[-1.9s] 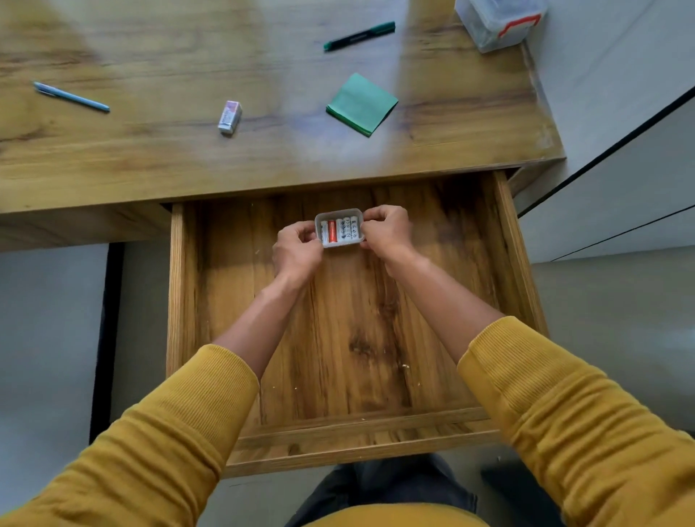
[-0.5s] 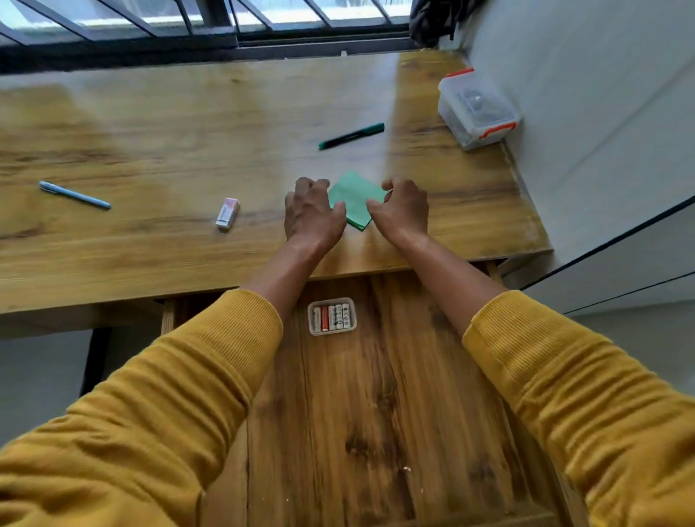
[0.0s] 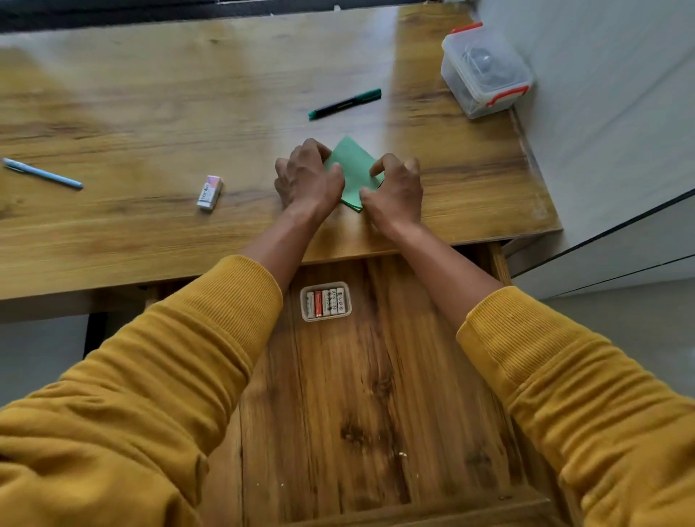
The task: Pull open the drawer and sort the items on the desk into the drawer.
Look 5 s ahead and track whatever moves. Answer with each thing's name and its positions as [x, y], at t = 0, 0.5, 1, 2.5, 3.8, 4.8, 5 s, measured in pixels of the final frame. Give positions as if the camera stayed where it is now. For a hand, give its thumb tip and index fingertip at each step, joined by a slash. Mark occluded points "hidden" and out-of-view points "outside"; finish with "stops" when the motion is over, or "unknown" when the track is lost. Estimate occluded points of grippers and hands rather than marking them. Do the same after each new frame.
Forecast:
green sticky note pad: [353, 172] [344, 213] [353, 326] [363, 351] stops
small black-headed key: hidden [357, 168] [357, 168] [357, 168] [354, 169] [300, 354] [305, 356]
green and black pen: [345, 104] [345, 104] [345, 104] [345, 104] [339, 110] [276, 361] [281, 361]
left hand: [332, 163]/[326, 155] [307, 217]/[308, 207] [322, 330]/[317, 325] [320, 217]/[321, 214] [319, 135]/[318, 134] [275, 383]/[271, 377] [280, 384]/[275, 380]
right hand: [367, 192]/[377, 173] [383, 213]/[384, 212] [380, 316]/[388, 306] [357, 202]/[359, 193] [349, 167]/[361, 169] [289, 357]/[300, 347] [295, 358]/[306, 348]

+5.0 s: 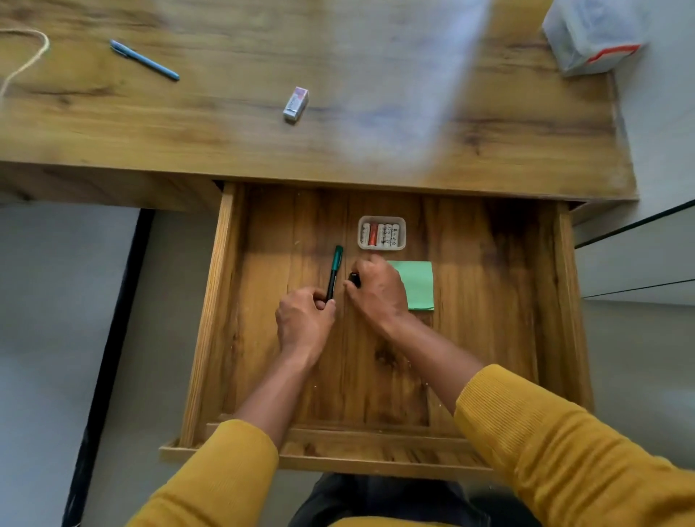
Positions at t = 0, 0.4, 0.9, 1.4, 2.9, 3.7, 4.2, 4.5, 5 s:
light blue pen: [144, 61] [144, 61] [144, 61] [144, 61] [240, 95] [365, 283] [366, 325] stops
white and pink eraser: [295, 104] [295, 104] [295, 104] [293, 107] [297, 127] [385, 301] [388, 341] stops
left hand: [330, 298]/[324, 294] [333, 299]/[324, 293] [317, 258]/[309, 253] [229, 120]/[228, 126] [250, 115]/[251, 133] [371, 323]/[367, 328] [373, 360]/[363, 356] stops
right hand: [346, 278]/[357, 272] [345, 281]/[356, 274] [338, 237]/[344, 233] [294, 114]/[295, 100] [293, 138]/[295, 110] [384, 314]/[390, 293] [388, 351]/[391, 330] [392, 353]/[390, 335] [392, 357]/[388, 326]

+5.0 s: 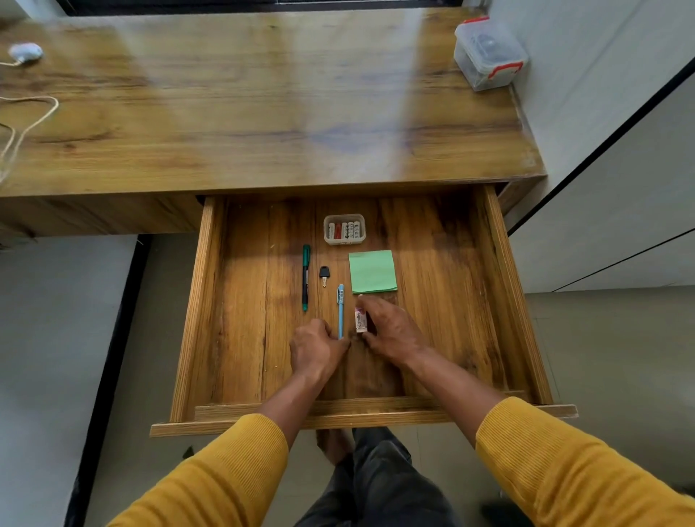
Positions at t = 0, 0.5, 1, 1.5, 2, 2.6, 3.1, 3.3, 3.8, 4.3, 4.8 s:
light blue pen: [341, 312] [339, 313] [334, 301] [293, 280] [274, 260] [280, 261] [276, 262] [286, 272] stops
white and pink eraser: [361, 319] [359, 322] [353, 316] hidden hidden hidden hidden hidden [352, 332] stops
wooden desk drawer: [355, 309] [355, 309] [355, 309] [355, 309] [355, 309] [355, 309] [355, 309] [355, 309] [355, 309] [350, 301] [354, 278]
left hand: [348, 336]/[334, 337] [347, 336]/[332, 337] [343, 326]/[335, 331] [304, 306]/[302, 300] [284, 281]/[280, 280] [293, 285]/[288, 281] [292, 277]/[283, 264] [309, 296]/[309, 287] [341, 383]/[343, 380] [350, 401]/[353, 395] [350, 364]/[349, 363]
right hand: [362, 331]/[355, 304] [362, 333]/[359, 304] [351, 313]/[352, 293] [300, 282]/[303, 278] [312, 276]/[313, 271] [317, 277]/[318, 267] [315, 276]/[318, 268] [314, 298]/[315, 292] [340, 385]/[342, 378] [365, 400]/[370, 396] [363, 368]/[365, 364]

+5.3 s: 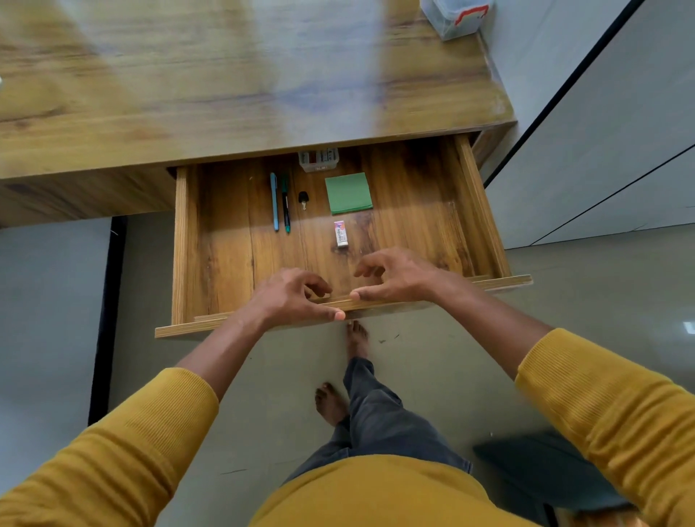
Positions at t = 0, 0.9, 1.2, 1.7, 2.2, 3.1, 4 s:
wooden desk drawer: [333, 226] [331, 199] [332, 194] [330, 182] [330, 172] [330, 166] [331, 164]
left hand: [346, 313]/[330, 290] [338, 244]/[305, 190] [335, 224]/[295, 148] [334, 193]/[302, 121] [322, 175]/[297, 128] [319, 167]/[297, 143] [315, 161]/[296, 138]
right hand: [352, 293]/[356, 274] [347, 243]/[362, 194] [345, 225]/[356, 142] [337, 194]/[355, 116] [340, 177]/[355, 128] [339, 164]/[359, 134] [344, 153]/[353, 129]

